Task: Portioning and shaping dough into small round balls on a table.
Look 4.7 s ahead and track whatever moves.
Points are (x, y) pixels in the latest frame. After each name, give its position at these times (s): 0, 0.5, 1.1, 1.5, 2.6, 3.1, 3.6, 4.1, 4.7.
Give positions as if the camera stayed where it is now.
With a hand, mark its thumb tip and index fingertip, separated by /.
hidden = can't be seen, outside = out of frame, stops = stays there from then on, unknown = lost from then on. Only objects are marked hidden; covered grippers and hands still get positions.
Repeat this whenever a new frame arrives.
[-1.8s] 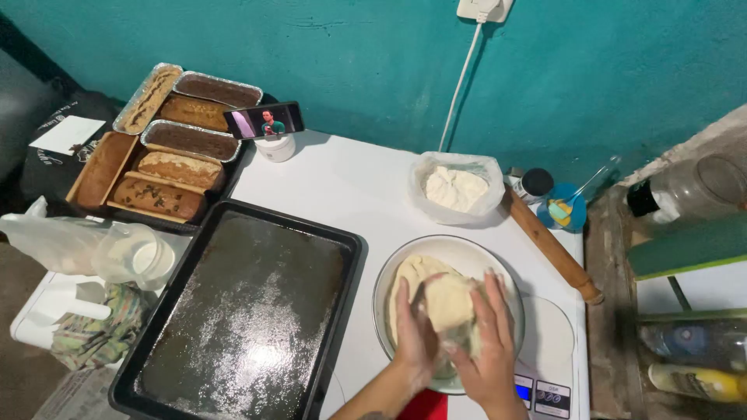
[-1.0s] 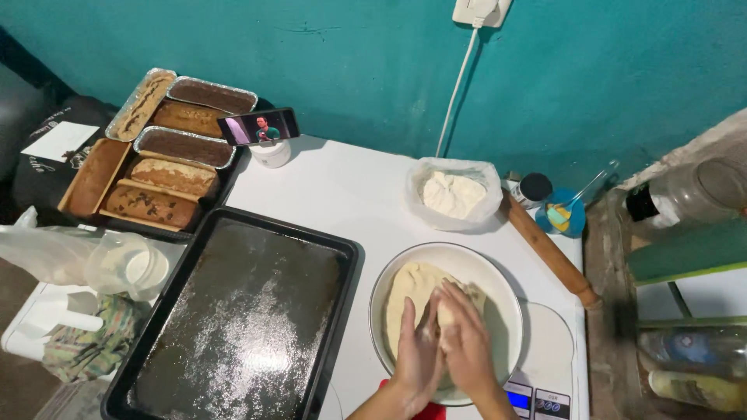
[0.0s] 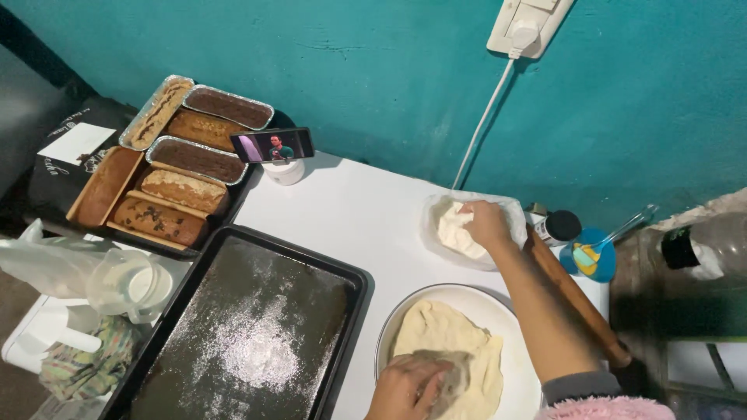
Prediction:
small dough ball: (432, 385) hidden hidden hidden (486, 387) (454, 381) (513, 394) (464, 379) (438, 384)
left hand: (439, 375)/(445, 367) (432, 321)/(446, 306) (467, 350)/(494, 351) (479, 367)/(495, 374) (425, 366)/(472, 368) (474, 387)/(470, 374) (470, 400)/(459, 356) (451, 356)/(453, 353) (430, 356)/(449, 361)
right hand: (464, 222)/(461, 211) (497, 248)/(502, 236) (478, 374)/(477, 356) (507, 349)/(489, 330) (467, 387)/(474, 360) (500, 399)/(477, 375) (547, 367)/(519, 367) (477, 404)/(489, 366) (480, 413)/(500, 374)

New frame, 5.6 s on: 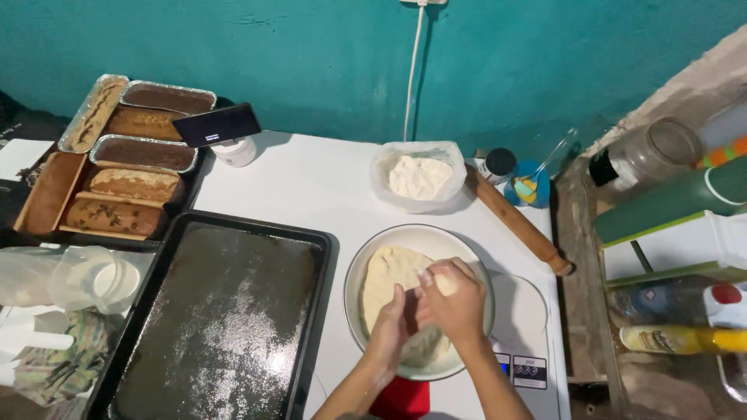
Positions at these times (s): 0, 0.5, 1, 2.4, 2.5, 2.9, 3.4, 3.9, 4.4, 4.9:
small dough ball: (442, 283) (431, 304) (514, 299) (525, 301) (525, 301) (525, 301) (525, 301) (525, 301) (522, 304) (529, 301)
large mass of dough: (399, 296) (399, 296) (399, 296) (399, 296) (399, 296) (407, 298) (420, 292) (428, 294) stops
small scrap of dough: hidden hidden hidden hidden hidden (430, 273) (519, 291) (526, 300) (528, 310) (588, 309)
left hand: (391, 287)/(424, 283) (381, 285)/(425, 283) (387, 306)/(382, 298) (417, 317)/(410, 287) (420, 317)/(412, 286) (427, 314)/(410, 279) (439, 309)/(426, 280) (422, 308)/(415, 275) (388, 312)/(391, 275) (397, 327)/(377, 295)
right hand: (424, 274)/(429, 271) (425, 319)/(435, 276) (523, 285)/(519, 281) (429, 271)/(444, 245) (420, 274)/(427, 257) (423, 274)/(429, 263) (500, 297)/(504, 284) (524, 307)/(541, 292) (520, 311)/(519, 299) (586, 303)/(576, 294)

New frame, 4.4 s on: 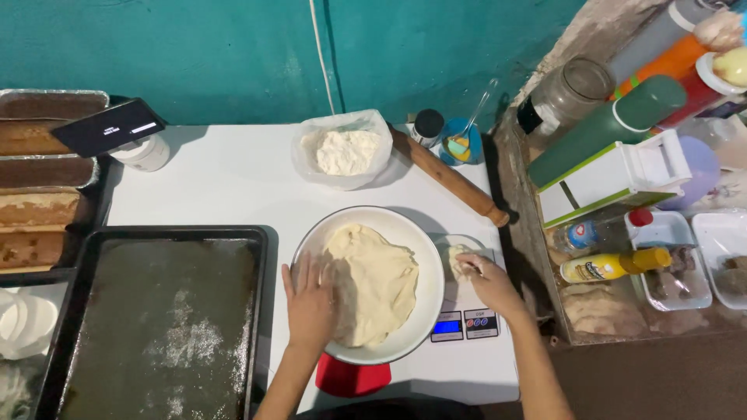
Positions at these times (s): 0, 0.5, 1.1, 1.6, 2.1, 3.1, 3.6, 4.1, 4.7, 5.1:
small dough ball: (460, 264) (465, 260) (465, 260) (465, 260) (465, 260) (472, 257) stops
small scrap of dough: (469, 267) (514, 258) (385, 318) (374, 309) (383, 304) hidden hidden hidden (389, 313) (470, 277)
left hand: (333, 299)/(329, 260) (344, 312)/(319, 284) (333, 330)/(334, 292) (333, 301)/(329, 272) (358, 302)/(351, 284) (438, 273)/(440, 252) (473, 254)/(469, 225) (453, 276)/(457, 251) (351, 282)/(352, 253) (343, 295)/(359, 270)
right hand: (462, 269)/(460, 258) (512, 252)/(503, 245) (367, 318)/(364, 302) (369, 313)/(372, 279) (385, 306)/(376, 279) (468, 256)/(477, 247) (481, 247)/(479, 249) (477, 268)/(448, 263) (380, 314)/(378, 302) (459, 269)/(460, 257)

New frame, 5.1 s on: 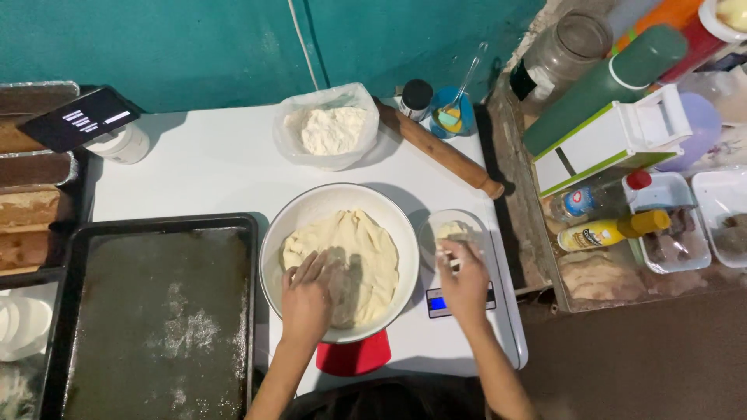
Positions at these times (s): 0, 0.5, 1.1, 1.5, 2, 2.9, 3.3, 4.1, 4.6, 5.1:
small dough ball: (451, 234) (451, 234) (451, 234) (451, 234) (451, 234) (451, 234) (451, 234) (448, 243) (462, 236) (328, 277)
small scrap of dough: (453, 262) (462, 230) (503, 212) (445, 250) (362, 304) (356, 294) (359, 290) hidden hidden hidden
left hand: (322, 288)/(337, 262) (440, 254)/(439, 242) (462, 240)/(461, 212) (433, 244)/(440, 223) (330, 284)/(331, 258) (343, 282)/(339, 269) (341, 286)/(351, 280) (322, 295)/(318, 279) (350, 282)/(333, 256) (299, 270)/(312, 262)
right hand: (441, 256)/(443, 243) (457, 230)/(462, 227) (497, 215)/(498, 204) (489, 234)/(444, 222) (349, 310)/(350, 283) (351, 300)/(351, 283) (370, 293)/(360, 281) (434, 259)/(447, 220) (494, 221)/(460, 217) (364, 278)/(373, 235)

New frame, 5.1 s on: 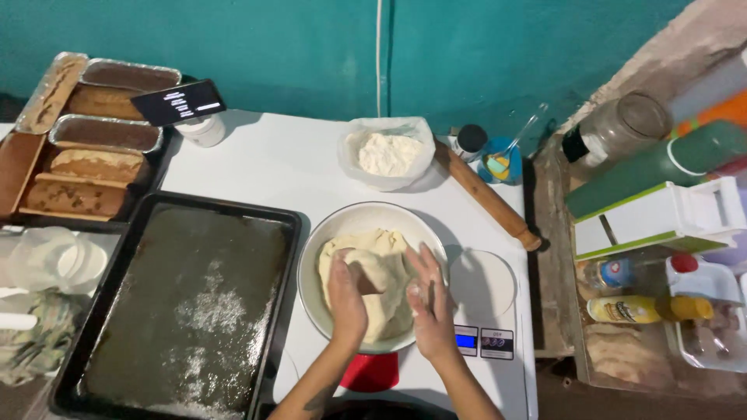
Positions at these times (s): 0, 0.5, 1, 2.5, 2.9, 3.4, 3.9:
small dough ball: (371, 278) (359, 272) (374, 268) (342, 290) (348, 268) (345, 255) (259, 162)
left hand: (348, 264)/(358, 261) (350, 252)/(356, 256) (311, 267)/(336, 238) (311, 260)/(363, 248) (323, 249)/(360, 245) (354, 249)/(362, 247) (261, 157)/(244, 154)
right hand: (411, 284)/(424, 247) (342, 290)/(368, 254) (416, 242)/(388, 238) (324, 282)/(337, 251) (347, 276)/(344, 253) (359, 246)/(350, 228) (375, 254)/(372, 253)

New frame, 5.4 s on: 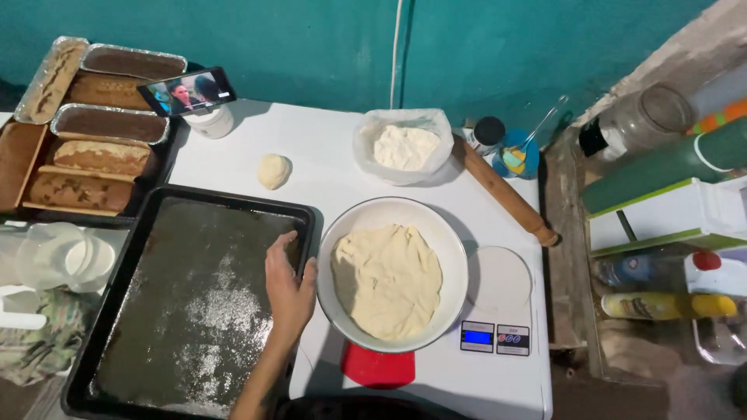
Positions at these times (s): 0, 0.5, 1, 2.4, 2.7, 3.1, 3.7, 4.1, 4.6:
large mass of dough: (388, 281) (388, 281) (388, 281) (389, 298) (390, 297) (385, 296) (394, 302) (401, 304) (390, 297)
torn chunk of dough: hidden hidden hidden hidden hidden hidden (411, 251) (410, 272) (443, 280)
left hand: (312, 262)/(292, 236) (309, 266)/(289, 241) (314, 266)/(293, 243) (322, 259)/(316, 239) (322, 260)/(318, 238) (324, 259)/(307, 230) (412, 274)/(400, 253) (416, 288)/(420, 258) (415, 279)/(411, 260)

